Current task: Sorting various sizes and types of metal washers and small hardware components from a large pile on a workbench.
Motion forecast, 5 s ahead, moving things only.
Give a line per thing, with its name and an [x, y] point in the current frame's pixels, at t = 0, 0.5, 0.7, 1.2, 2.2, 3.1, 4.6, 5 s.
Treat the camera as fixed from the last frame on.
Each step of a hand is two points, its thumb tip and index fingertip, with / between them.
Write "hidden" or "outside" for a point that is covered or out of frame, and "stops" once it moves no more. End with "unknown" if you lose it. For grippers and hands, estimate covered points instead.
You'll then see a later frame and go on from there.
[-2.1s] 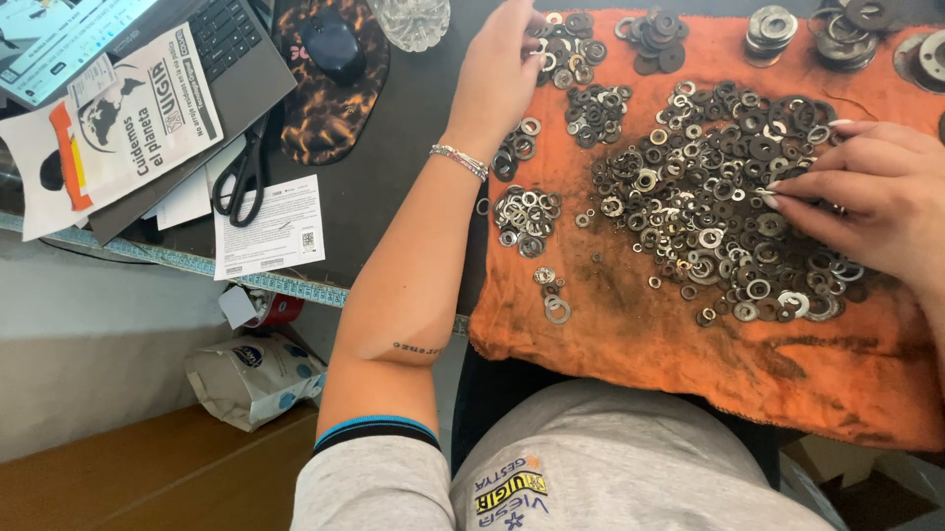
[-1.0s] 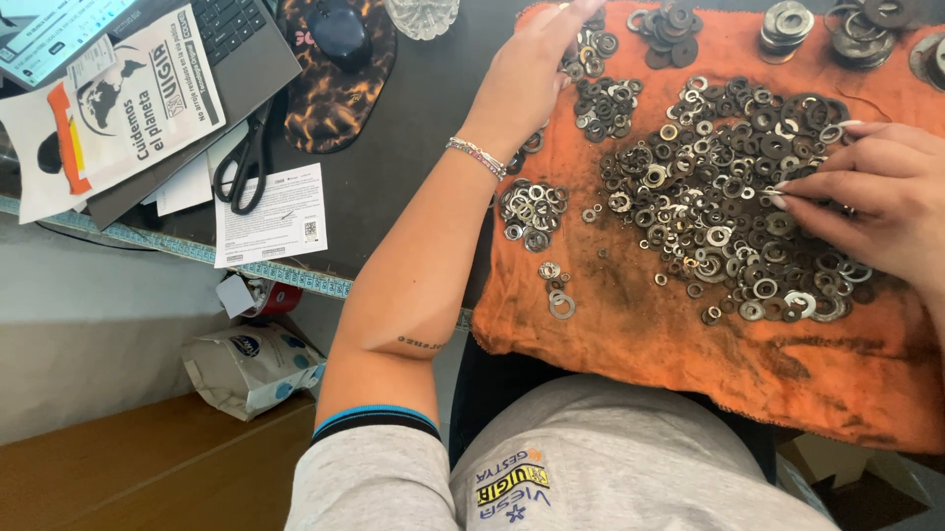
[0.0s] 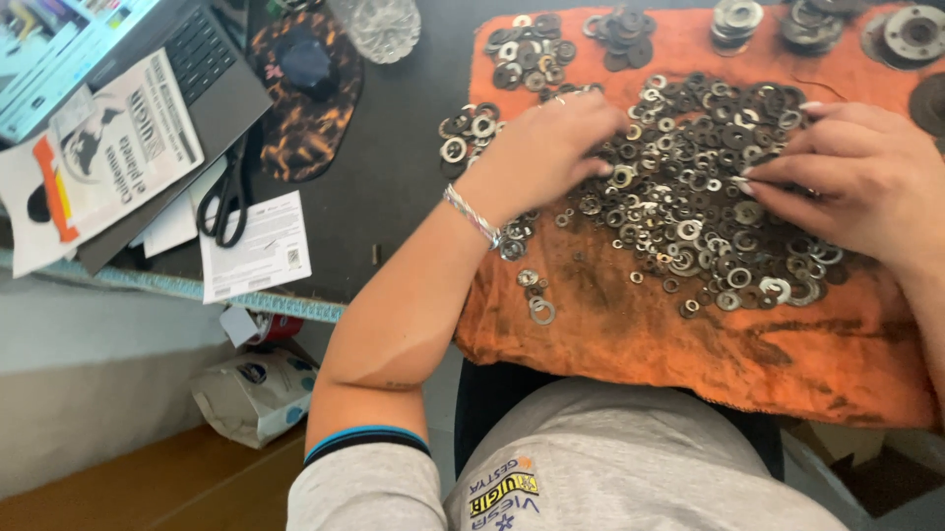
small silver washer: [740, 181] [716, 156] [713, 197] [728, 197] [764, 167] [793, 143] [796, 135] [841, 96]
left hand: [606, 169]/[621, 132] [649, 218]/[671, 151] [655, 222]/[651, 172] [644, 223]/[679, 152] [642, 219]/[676, 147] [724, 178]/[735, 148] [530, 0]/outside [663, 114]/[678, 73]
right hand: [745, 185]/[756, 174] [719, 165]/[732, 159] [726, 202]/[727, 199] [740, 206]/[746, 198] [773, 179]/[783, 170] [800, 143]/[808, 137] [804, 139]/[817, 138] [860, 105]/[868, 103]

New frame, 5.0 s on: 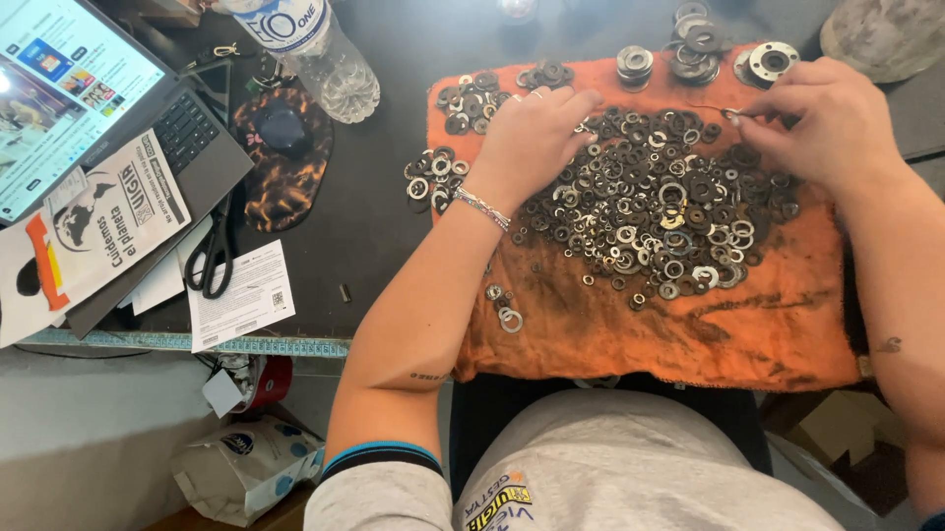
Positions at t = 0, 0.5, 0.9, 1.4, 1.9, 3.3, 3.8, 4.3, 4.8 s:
small silver washer: [729, 112] [727, 115] [705, 148] [687, 161] [682, 161] [676, 161] [675, 160] [676, 161] [628, 229]
left hand: [587, 138]/[591, 104] [584, 139]/[592, 103] [576, 147]/[587, 97] [583, 151]/[624, 105] [588, 155]/[633, 104] [553, 154]/[592, 106] [526, 200]/[578, 152] [572, 202]/[627, 111] [596, 185]/[647, 116]
right hand: [746, 118]/[751, 116] [742, 121]/[750, 121] [716, 158]/[721, 147] [693, 166]/[698, 162] [689, 167]/[696, 161] [691, 167]/[694, 161] [689, 165]/[694, 161] [685, 165]/[689, 161] [633, 236]/[636, 229]

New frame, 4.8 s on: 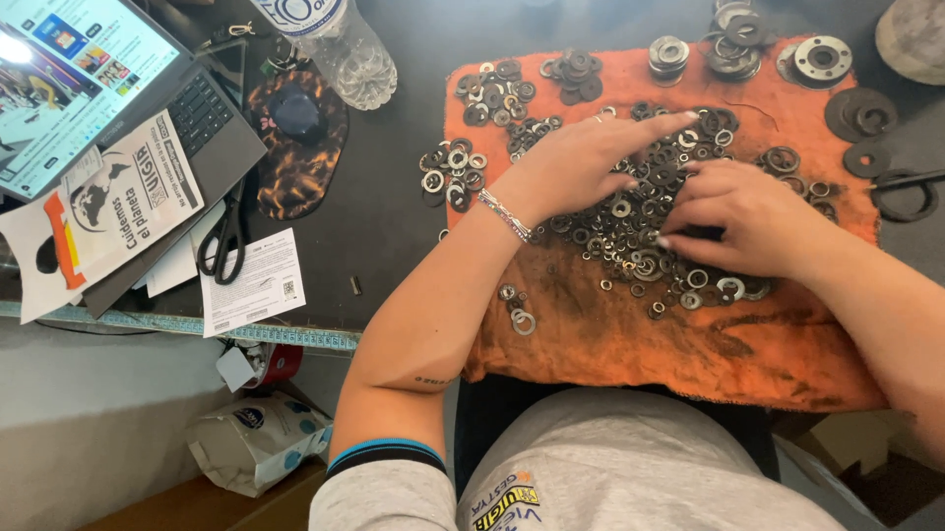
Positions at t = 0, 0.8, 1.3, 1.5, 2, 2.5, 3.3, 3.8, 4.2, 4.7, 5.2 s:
small silver washer: [659, 236] [694, 189] [696, 191] [698, 191] [692, 192] [702, 183] [702, 203] [718, 160] [712, 197] [727, 158] [719, 163]
left hand: [626, 187]/[687, 117] [647, 223]/[710, 156] [642, 218]/[710, 165] [631, 207]/[700, 157] [489, 235]/[508, 209] [582, 166]/[583, 142] [648, 210]/[645, 165] [656, 216]/[659, 162] [638, 183]/[646, 149] [638, 183]/[646, 165] [630, 194]/[643, 180]
right hand: [664, 244]/[666, 237] [703, 193]/[723, 188] [703, 196]/[715, 190] [705, 194]/[713, 189] [699, 193]/[710, 188] [707, 188]/[715, 179] [708, 212]/[714, 204] [723, 170]/[737, 163] [718, 204]/[728, 199] [731, 163]/[745, 157] [727, 165]/[739, 157]

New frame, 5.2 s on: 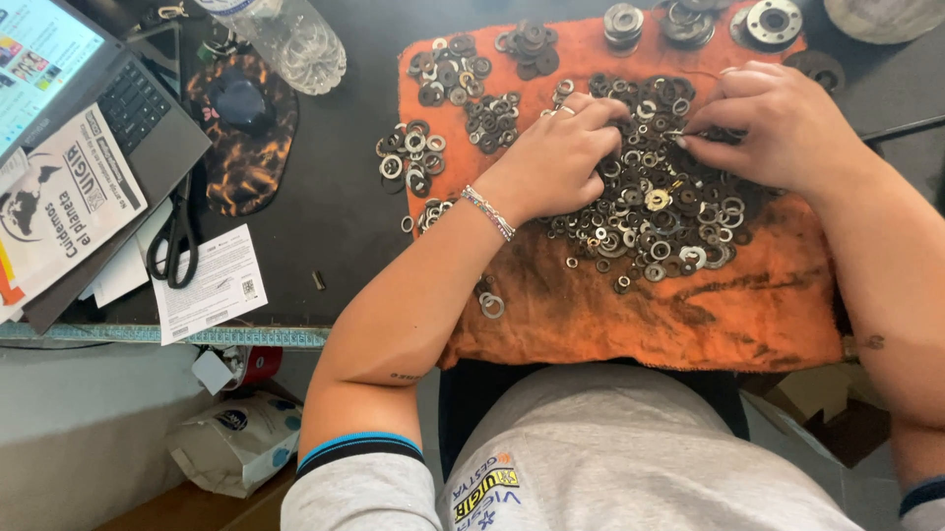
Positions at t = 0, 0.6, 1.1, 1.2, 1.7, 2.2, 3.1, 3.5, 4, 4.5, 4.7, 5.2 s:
small silver washer: [673, 136] [674, 133] [673, 134] [672, 133] [670, 137] [671, 134] [670, 135] [672, 134] [673, 133] [636, 207] [651, 170] [656, 158]
silver lock washer: hidden hidden hidden hidden [607, 168] [411, 187] [451, 218] [449, 215] [449, 215] hidden hidden hidden
left hand: [588, 172]/[600, 157] [607, 204]/[609, 167] [610, 181]/[606, 155] [605, 179]/[605, 161] [600, 184]/[596, 174] [418, 188]/[411, 174] [451, 214]/[426, 205] [441, 215]/[414, 214] [474, 190]/[433, 198] [585, 181]/[573, 140] [597, 204]/[603, 163] [604, 205]/[612, 200]
right hand: [681, 137]/[692, 129] [683, 139]/[691, 132] [681, 138]/[691, 133] [680, 141]/[691, 134] [677, 145]/[687, 138] [673, 136]/[686, 131] [675, 138]/[689, 135] [675, 138]/[689, 133] [678, 137]/[692, 132] [642, 212]/[651, 205] [658, 175]/[671, 162] [661, 161]/[678, 157]

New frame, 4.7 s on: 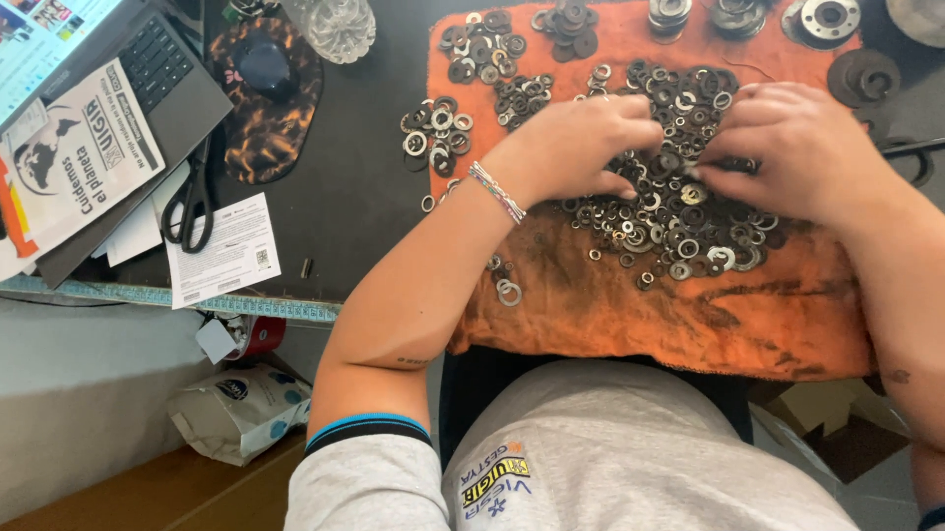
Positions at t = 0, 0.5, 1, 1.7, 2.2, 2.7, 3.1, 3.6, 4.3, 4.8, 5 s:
small silver washer: [688, 167] [694, 155] [695, 155] [697, 152] [664, 194] [684, 153] [660, 192] [684, 168] stops
left hand: [629, 198]/[640, 156] [636, 200]/[645, 194] [657, 204]/[649, 200] [515, 168]/[507, 150] [605, 172]/[615, 145] [646, 125]/[656, 79] [609, 178]/[612, 141] [607, 190]/[619, 161] [597, 192]/[605, 189] [591, 198]/[599, 185] [568, 126]/[586, 129]
right hand: [695, 172]/[710, 160] [700, 158]/[718, 155] [703, 161]/[722, 151] [705, 154]/[722, 148] [669, 198]/[686, 187] [689, 157]/[705, 147] [681, 196]/[674, 191] [695, 169]/[708, 163] stops

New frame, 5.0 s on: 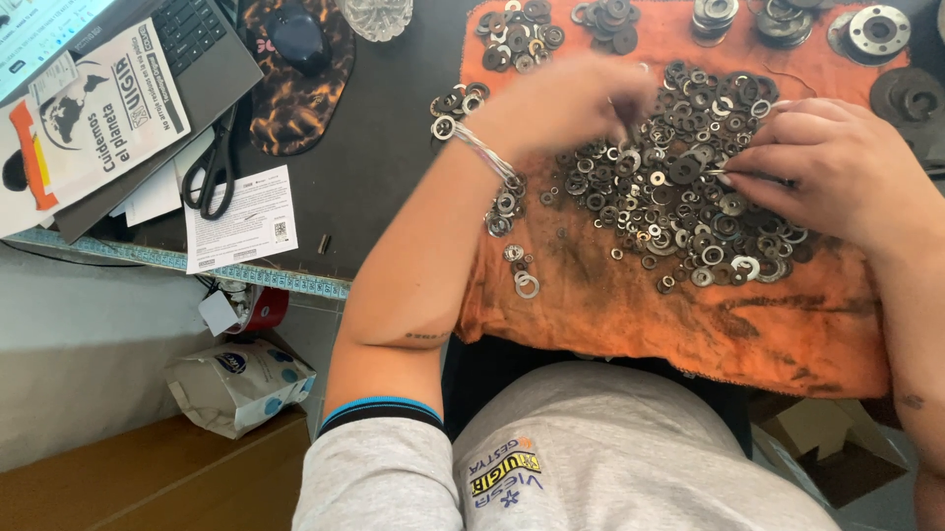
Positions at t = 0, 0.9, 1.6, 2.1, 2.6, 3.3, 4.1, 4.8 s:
small silver washer: [716, 173] [721, 166] [730, 149] [722, 154] [723, 156] hidden hidden hidden
left hand: [601, 122]/[619, 125] [526, 25]/[525, 14] [645, 155]/[669, 150] [547, 133]/[579, 131] [622, 158]/[655, 148] [618, 119]/[652, 113] [688, 201]/[714, 171] [705, 197]/[703, 166]
right hand: [726, 179]/[738, 169] [731, 170]/[746, 164] [739, 148]/[753, 148] [731, 156]/[746, 155] [732, 158]/[746, 154] [768, 163]/[782, 154] [763, 172]/[780, 164] [762, 169]/[779, 162]

